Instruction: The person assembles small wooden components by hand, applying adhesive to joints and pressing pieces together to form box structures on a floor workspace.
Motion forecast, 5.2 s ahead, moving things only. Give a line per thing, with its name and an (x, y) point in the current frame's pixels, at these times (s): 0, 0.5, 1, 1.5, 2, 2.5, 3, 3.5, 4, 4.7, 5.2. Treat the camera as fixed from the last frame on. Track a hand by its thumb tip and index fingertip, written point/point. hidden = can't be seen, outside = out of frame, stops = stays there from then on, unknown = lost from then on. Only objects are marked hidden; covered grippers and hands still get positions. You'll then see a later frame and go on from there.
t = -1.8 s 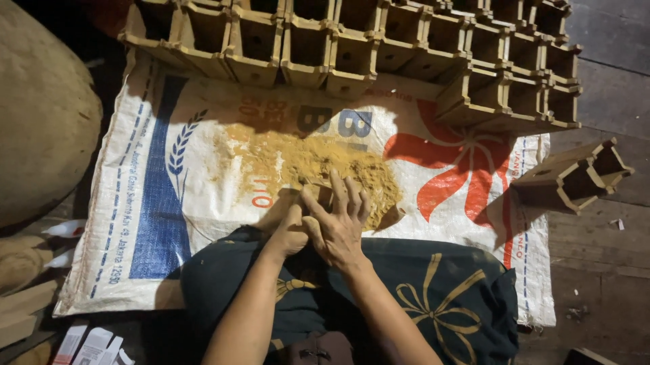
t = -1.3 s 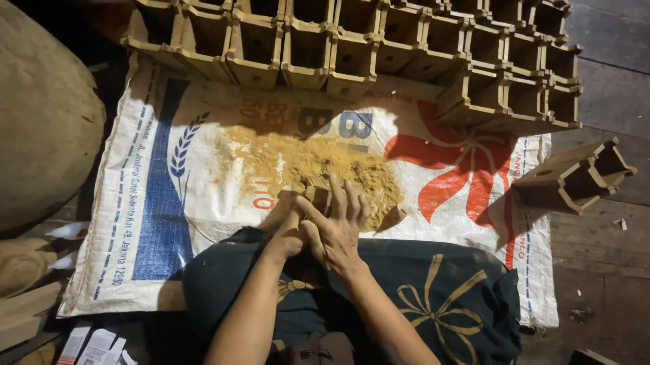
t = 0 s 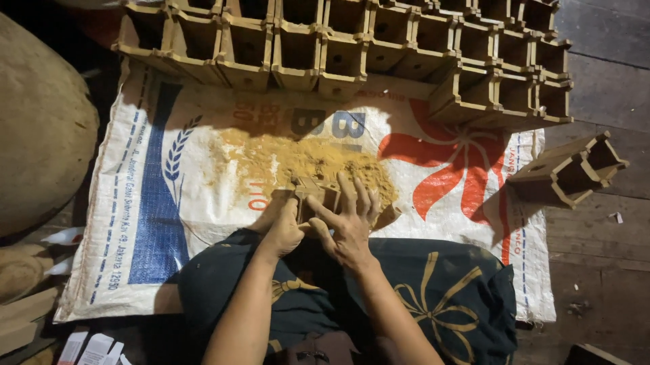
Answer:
right hand: (309, 220)/(310, 197) (380, 191)/(375, 178) (353, 197)/(359, 183) (353, 209)/(358, 204) (359, 198)/(363, 195) (344, 202)/(352, 191) (357, 206)/(360, 207) (342, 202)/(350, 196) (351, 194)/(353, 189) (319, 223)/(319, 205) (321, 221)/(323, 199)

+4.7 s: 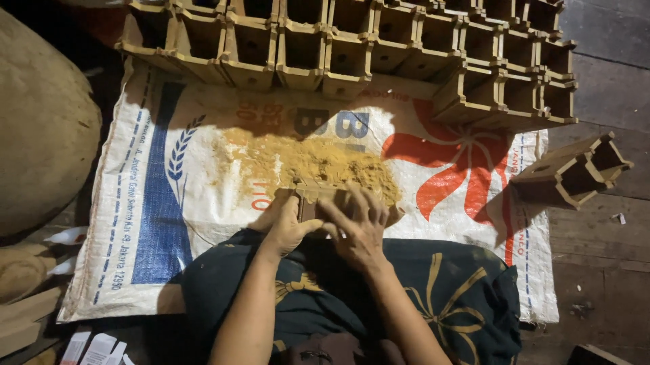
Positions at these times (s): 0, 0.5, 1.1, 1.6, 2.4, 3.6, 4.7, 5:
left hand: (326, 222)/(314, 206) (327, 224)/(316, 206) (328, 220)/(319, 201) (323, 223)/(312, 201) (327, 227)/(317, 205) (323, 219)/(306, 209) (317, 223)/(308, 204) (312, 224)/(302, 209)
right hand: (322, 223)/(323, 205) (324, 221)/(326, 199) (314, 222)/(313, 200) (362, 193)/(362, 182) (339, 192)/(347, 187) (365, 191)/(365, 189) (360, 194)/(361, 191) (364, 200)/(365, 202)

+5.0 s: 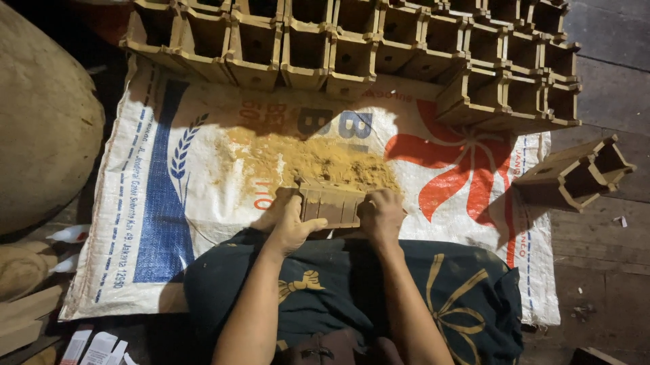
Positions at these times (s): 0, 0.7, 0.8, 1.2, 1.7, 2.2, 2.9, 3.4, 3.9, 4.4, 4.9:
small grooved wooden box: (331, 204) (329, 208) (331, 208) (332, 203) (322, 201) (324, 202) (324, 202) (323, 201) (323, 201) (324, 199) (348, 233)
left hand: (315, 223)/(304, 208) (332, 226)/(318, 210) (333, 227)/(317, 210) (323, 223)/(310, 207) (317, 224)/(313, 211) (326, 226)/(319, 196) (321, 226)/(319, 204) (328, 225)/(316, 208) (329, 224)/(319, 201) (323, 218)/(310, 190) (322, 235)/(315, 213)
right hand: (367, 200)/(367, 202) (339, 197)/(347, 188) (346, 188)/(351, 184) (360, 207)/(363, 210) (334, 192)/(335, 193) (322, 220)/(325, 199) (327, 216)/(331, 197) (327, 220)/(329, 195) (331, 223)/(330, 203) (404, 218)/(432, 207) (411, 252)/(418, 242)

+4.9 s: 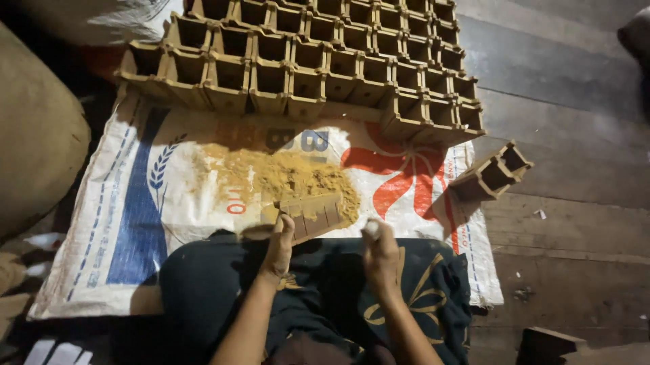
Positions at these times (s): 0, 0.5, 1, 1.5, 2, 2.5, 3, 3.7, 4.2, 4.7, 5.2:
small grooved wooden box: (311, 217) (299, 227) (291, 218) (303, 219) (303, 219) (304, 219) (306, 221) (312, 224) (309, 219) (319, 228) (321, 225)
small white glue bottle: (371, 230) (322, 252) (324, 247) (316, 247) (316, 247) (316, 245) (316, 244) (329, 239) (323, 247) (327, 229) (317, 225)
left hand: (287, 213)/(283, 206) (274, 230)/(268, 221) (266, 224)/(260, 215) (304, 237)/(285, 210) (302, 247)/(285, 215) (298, 246)/(288, 222) (297, 253)/(287, 227) (304, 256)/(289, 235) (301, 248)/(291, 221) (305, 261)/(304, 232) (314, 255)/(307, 224)
right hand: (365, 231)/(369, 222) (319, 260)/(327, 250) (320, 254)/(326, 246) (312, 253)/(318, 245) (312, 251)/(318, 241) (313, 249)/(317, 239) (313, 250)/(318, 240) (327, 246)/(331, 234) (320, 255)/(324, 243) (327, 236)/(332, 223) (318, 232)/(323, 219)

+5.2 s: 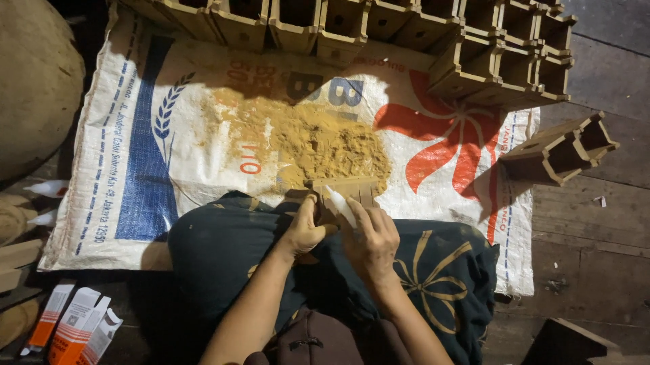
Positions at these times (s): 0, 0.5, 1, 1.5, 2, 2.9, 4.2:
left hand: (333, 228)/(328, 192) (338, 228)/(331, 187) (338, 225)/(332, 188) (344, 226)/(334, 187) stops
right hand: (341, 213)/(349, 201) (336, 212)/(339, 205) stops

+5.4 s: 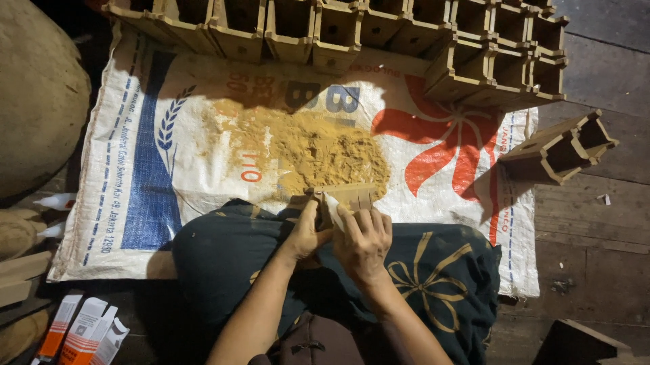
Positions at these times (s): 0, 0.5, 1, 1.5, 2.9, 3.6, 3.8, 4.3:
small white glue bottle: (334, 210) (339, 210) (344, 209) (350, 209) (365, 206) (372, 206) (374, 205) (391, 201)
left hand: (341, 232)/(330, 193) (335, 233)/(329, 202) (338, 231)/(334, 203) (332, 233)/(332, 202) (333, 236)/(327, 202) (337, 238)/(329, 205) (337, 238)/(328, 206) (337, 235)/(318, 194)
right hand: (340, 216)/(339, 211) (343, 216)/(345, 211) (346, 212)/(350, 211) (351, 213)/(355, 211) (367, 209)/(371, 208) (376, 210)/(376, 204) (378, 210)/(379, 204) (389, 206)/(395, 200)

